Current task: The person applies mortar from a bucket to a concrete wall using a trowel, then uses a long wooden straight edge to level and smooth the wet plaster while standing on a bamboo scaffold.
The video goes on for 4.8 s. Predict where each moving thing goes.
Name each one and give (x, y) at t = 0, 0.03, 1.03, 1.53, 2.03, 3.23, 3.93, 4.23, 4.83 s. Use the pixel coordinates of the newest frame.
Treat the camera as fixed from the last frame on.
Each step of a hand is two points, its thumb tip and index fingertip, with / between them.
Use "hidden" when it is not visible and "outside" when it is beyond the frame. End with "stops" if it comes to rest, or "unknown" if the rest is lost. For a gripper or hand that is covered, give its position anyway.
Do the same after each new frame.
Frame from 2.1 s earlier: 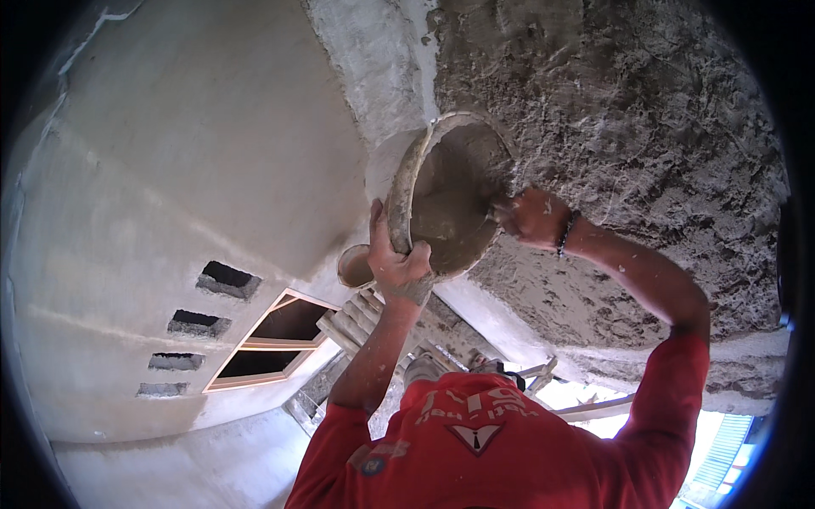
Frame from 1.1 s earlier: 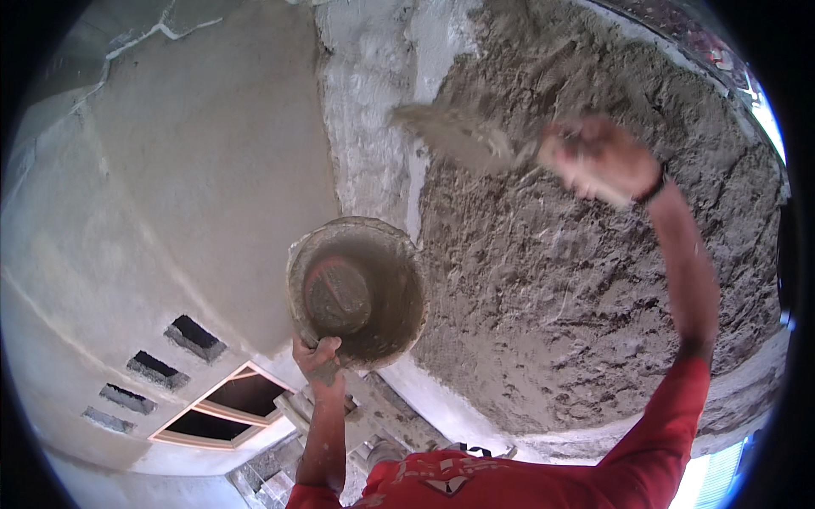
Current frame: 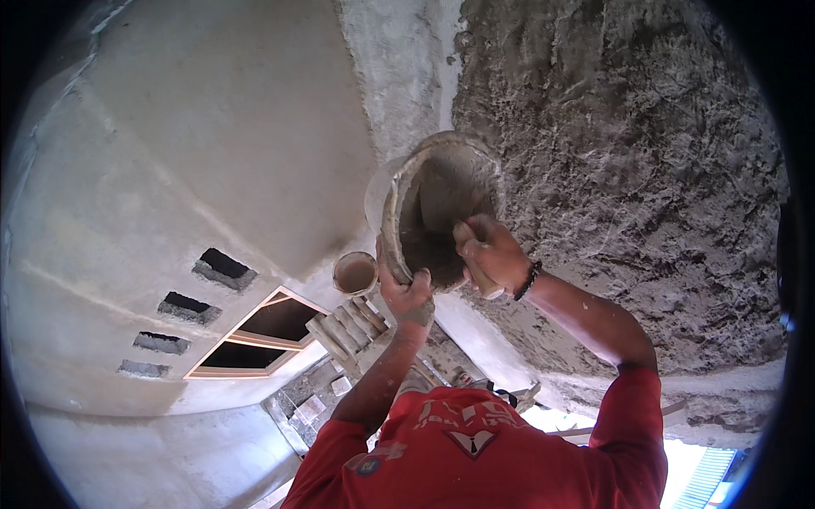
mortar-coated bucket: (437, 210) (435, 209) (436, 217) (433, 207) (434, 207) (449, 211) (395, 196) (374, 211) (409, 231)
trowel with wooden handle: (456, 232) (455, 229) (461, 250) (461, 237) (469, 246) (484, 225) (476, 150) (537, 34) (559, 120)
left hand: (420, 272)/(387, 238) (418, 270)/(385, 235) (407, 266)/(392, 232) (424, 267)/(386, 234) (421, 266)/(385, 234) (425, 264)/(396, 222) (376, 252)/(357, 228) (358, 265)/(341, 242) (386, 278)/(369, 254)
right hand: (464, 251)/(463, 230) (461, 249)/(460, 227) (486, 266)/(465, 255) (460, 255)/(465, 244) (493, 259)/(484, 241) (507, 241)/(500, 231) (534, 174)/(523, 149) (648, 54)/(591, 13) (601, 152)/(595, 138)

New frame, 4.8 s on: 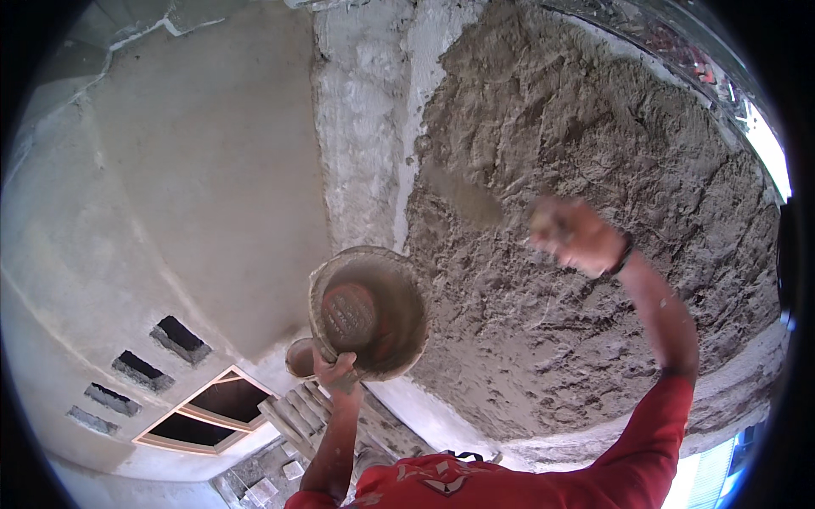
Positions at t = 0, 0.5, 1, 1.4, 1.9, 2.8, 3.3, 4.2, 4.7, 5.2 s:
mortar-coated bucket: (369, 313) (391, 274) (387, 277) (393, 280) (348, 289) (371, 346) (391, 391) (371, 404) (338, 412) (341, 391)
trowel with wooden handle: (499, 213) (429, 290) (435, 264) (427, 294) (400, 285) (465, 289) (423, 380) (377, 360) (327, 354) (317, 344)
left hand: (349, 355)/(333, 333) (380, 325)/(359, 307) (357, 328)/(337, 300) (368, 328)/(343, 290) (327, 336)/(308, 310) (357, 384)/(357, 376) (380, 416)/(369, 408) (362, 427)/(357, 422) (334, 429)/(328, 428) (335, 411)/(334, 410)
right hand: (534, 235)/(530, 224) (443, 306)/(436, 291) (469, 286)/(453, 268) (447, 303)/(441, 295) (449, 310)/(441, 277) (482, 303)/(480, 284) (441, 382)/(427, 379) (397, 355)/(391, 347) (331, 354)/(330, 351) (335, 355)/(331, 351)

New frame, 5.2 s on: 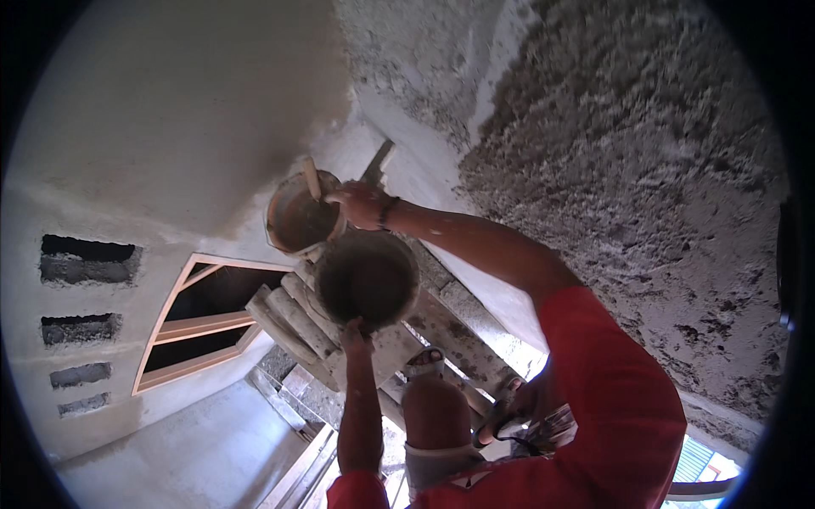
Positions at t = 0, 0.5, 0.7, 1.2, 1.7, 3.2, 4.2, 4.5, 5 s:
mortar-coated bucket: (367, 279) (351, 269) (351, 279) (368, 274) stops
long wooden straight edge: hidden hidden (645, 488) (639, 483) (640, 487) (553, 331) (547, 302) (547, 294) (560, 296)
left hand: (358, 320)/(357, 315) (349, 313)/(339, 305) (371, 307)/(363, 298) (434, 239)/(422, 216) (560, 257)/(563, 221) (490, 269)/(492, 272) (494, 243)/(499, 246) (492, 234)/(493, 241) (505, 235)/(503, 246)
right hand: (343, 210)/(333, 202) (529, 322)/(522, 310) (532, 349)/(532, 336) (660, 474)/(659, 472) unknown

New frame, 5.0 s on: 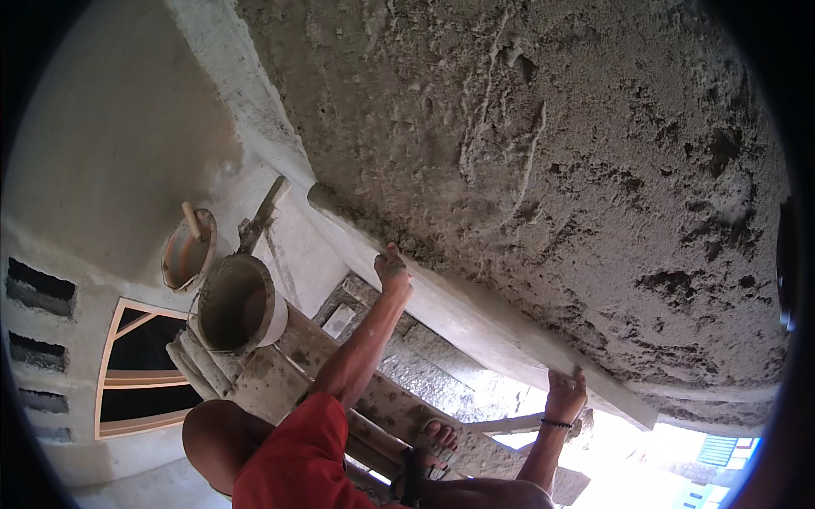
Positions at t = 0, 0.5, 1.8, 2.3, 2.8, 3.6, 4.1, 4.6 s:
long wooden straight edge: (484, 305) (495, 293) (227, 263) (198, 172) (442, 266) (481, 336) (476, 304) (463, 293)
left hand: (389, 239)/(394, 255) (411, 230)/(408, 240) (181, 306)/(200, 269) (189, 305)/(201, 270) (246, 287)/(264, 250) (405, 288)/(409, 294) (393, 245)/(403, 250) (379, 226)/(391, 238)
right hand: (581, 374)/(577, 364) (609, 384)/(608, 376) unknown

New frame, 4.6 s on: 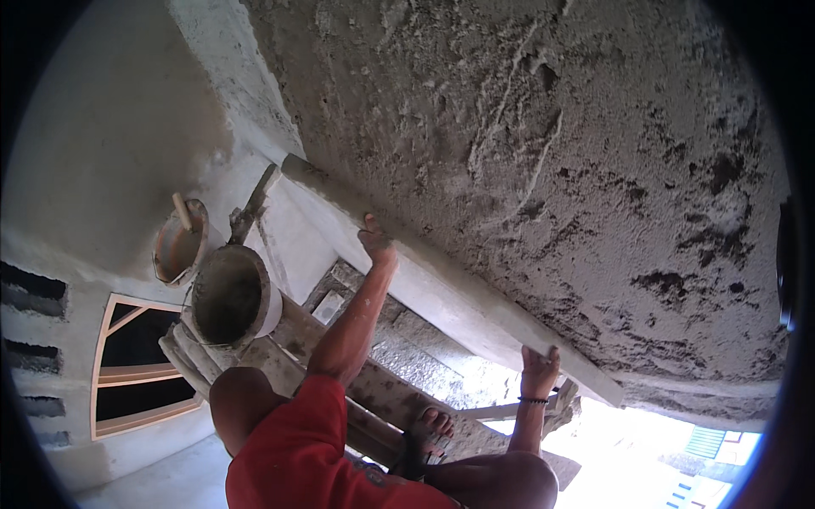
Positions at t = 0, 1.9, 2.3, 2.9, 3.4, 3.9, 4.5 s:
long wooden straight edge: (456, 282) (462, 272) (465, 267) (473, 285) (470, 283) (487, 275) (523, 281)
left hand: (371, 216)/(382, 227) (368, 195)/(378, 208) (371, 189)/(382, 203) (383, 211)/(394, 216) (349, 199)/(368, 203) (379, 190)/(385, 206) (482, 237)/(470, 247)
right hand: (560, 352)/(553, 344) (616, 393)/(601, 383) (603, 378)/(600, 365) (595, 377)/(595, 366) (577, 359)/(571, 351) (613, 382)/(611, 371) (646, 409)/(649, 402)

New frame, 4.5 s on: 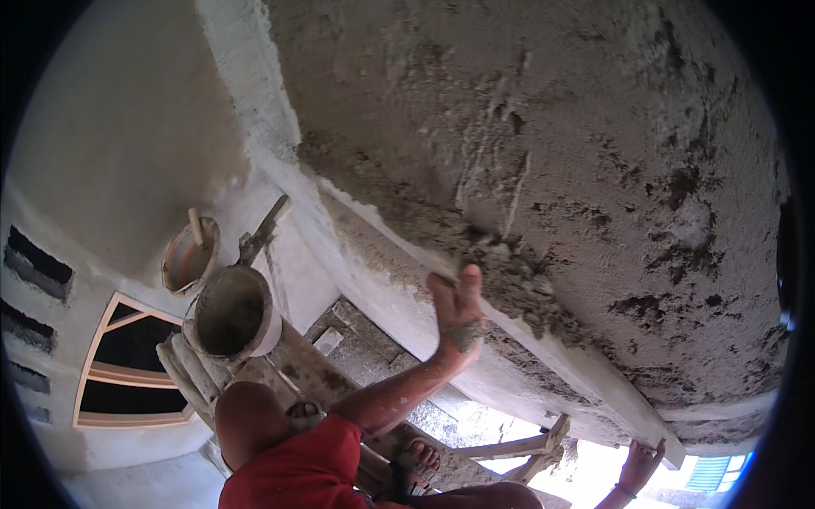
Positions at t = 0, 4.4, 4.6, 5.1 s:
long wooden straight edge: (516, 318) (469, 331) (460, 302) (456, 278)
left hand: (473, 268)/(464, 279) (422, 290)/(424, 302) (410, 258)/(414, 272) (391, 213)/(393, 229)
right hand: (638, 447)/(642, 439) (573, 421)/(573, 416) (589, 417)/(583, 410) (580, 432)/(601, 430)

